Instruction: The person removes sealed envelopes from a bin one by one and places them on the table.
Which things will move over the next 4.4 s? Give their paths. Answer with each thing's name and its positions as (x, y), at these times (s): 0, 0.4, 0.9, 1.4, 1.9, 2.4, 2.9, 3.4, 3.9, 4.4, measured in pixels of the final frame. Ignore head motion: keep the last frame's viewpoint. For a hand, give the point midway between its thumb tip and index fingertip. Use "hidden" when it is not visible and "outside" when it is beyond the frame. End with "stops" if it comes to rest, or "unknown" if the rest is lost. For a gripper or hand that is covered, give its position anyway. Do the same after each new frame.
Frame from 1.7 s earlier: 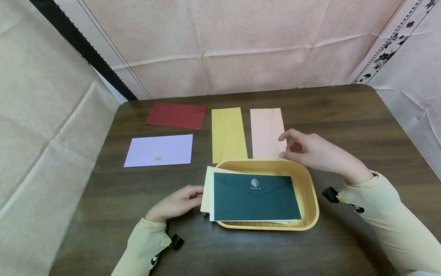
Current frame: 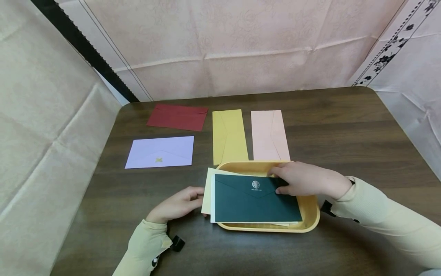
dark green envelope: (257, 199) (257, 199) (256, 202) (255, 202) (252, 203) (251, 202) (251, 202) (251, 203) (248, 203) (254, 202)
right hand: (271, 187) (271, 187) (270, 188) (269, 189) (265, 189) (260, 190) (245, 188) (229, 187) (217, 186) (216, 186)

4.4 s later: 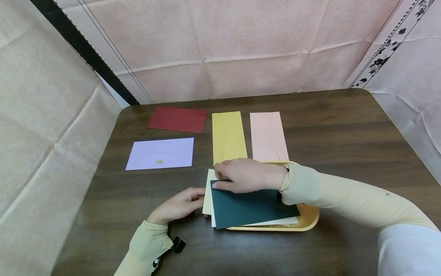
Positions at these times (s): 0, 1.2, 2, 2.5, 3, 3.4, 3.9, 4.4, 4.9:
right hand: (216, 185) (219, 203) (219, 196) (222, 194) (230, 194) (242, 192) (246, 192) (248, 191) (229, 191)

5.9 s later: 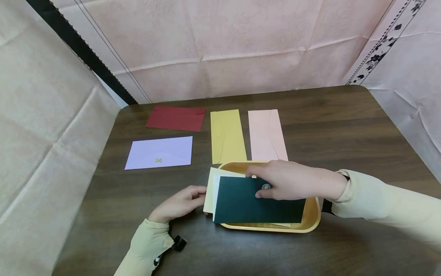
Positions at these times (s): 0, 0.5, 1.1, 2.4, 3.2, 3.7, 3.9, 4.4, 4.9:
dark green envelope: (261, 200) (262, 201) (262, 201) (256, 193) (266, 162) (278, 141) (285, 129) (297, 100) (311, 87)
right hand: (251, 191) (260, 191) (264, 191) (263, 185) (280, 157) (294, 138) (301, 126) (314, 102) (327, 87)

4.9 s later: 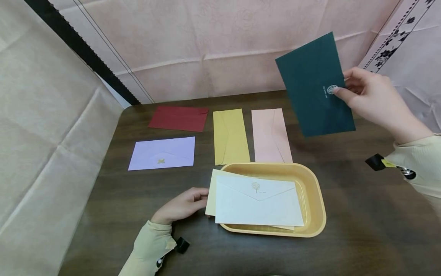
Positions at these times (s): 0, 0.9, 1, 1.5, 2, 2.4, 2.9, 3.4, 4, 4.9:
dark green envelope: (316, 86) (331, 77) (329, 80) (325, 90) (326, 94) (330, 94) (332, 96) (329, 99) (328, 104) (326, 104)
right hand: (334, 85) (341, 79) (340, 79) (334, 88) (334, 93) (335, 97) (333, 102) (332, 106) (329, 109) (338, 108)

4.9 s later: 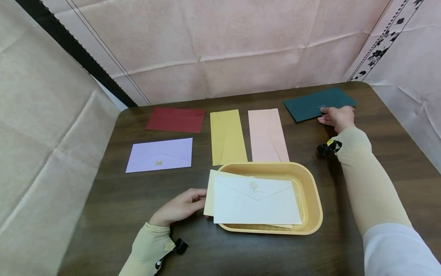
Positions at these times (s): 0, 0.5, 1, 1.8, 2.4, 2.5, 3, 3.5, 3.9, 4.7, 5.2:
right hand: (332, 107) (332, 108) (335, 108) (336, 90) (291, 94) (278, 102) (239, 146) (221, 167) (214, 178) (214, 185) (216, 186)

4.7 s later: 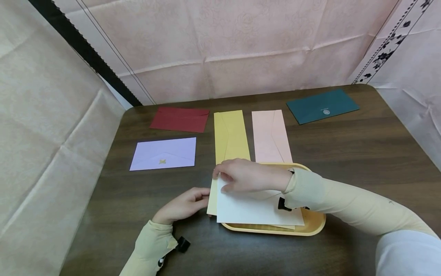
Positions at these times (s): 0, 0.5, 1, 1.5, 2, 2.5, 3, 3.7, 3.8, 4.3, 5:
white envelope: (259, 201) (260, 201) (260, 201) (260, 201) (261, 202) (263, 202) (262, 202) (256, 202) (252, 202) (243, 192) (246, 199)
right hand: (217, 185) (220, 185) (219, 183) (215, 180) (218, 180) (231, 186) (243, 190) (240, 191) (238, 190) (228, 181) (232, 190)

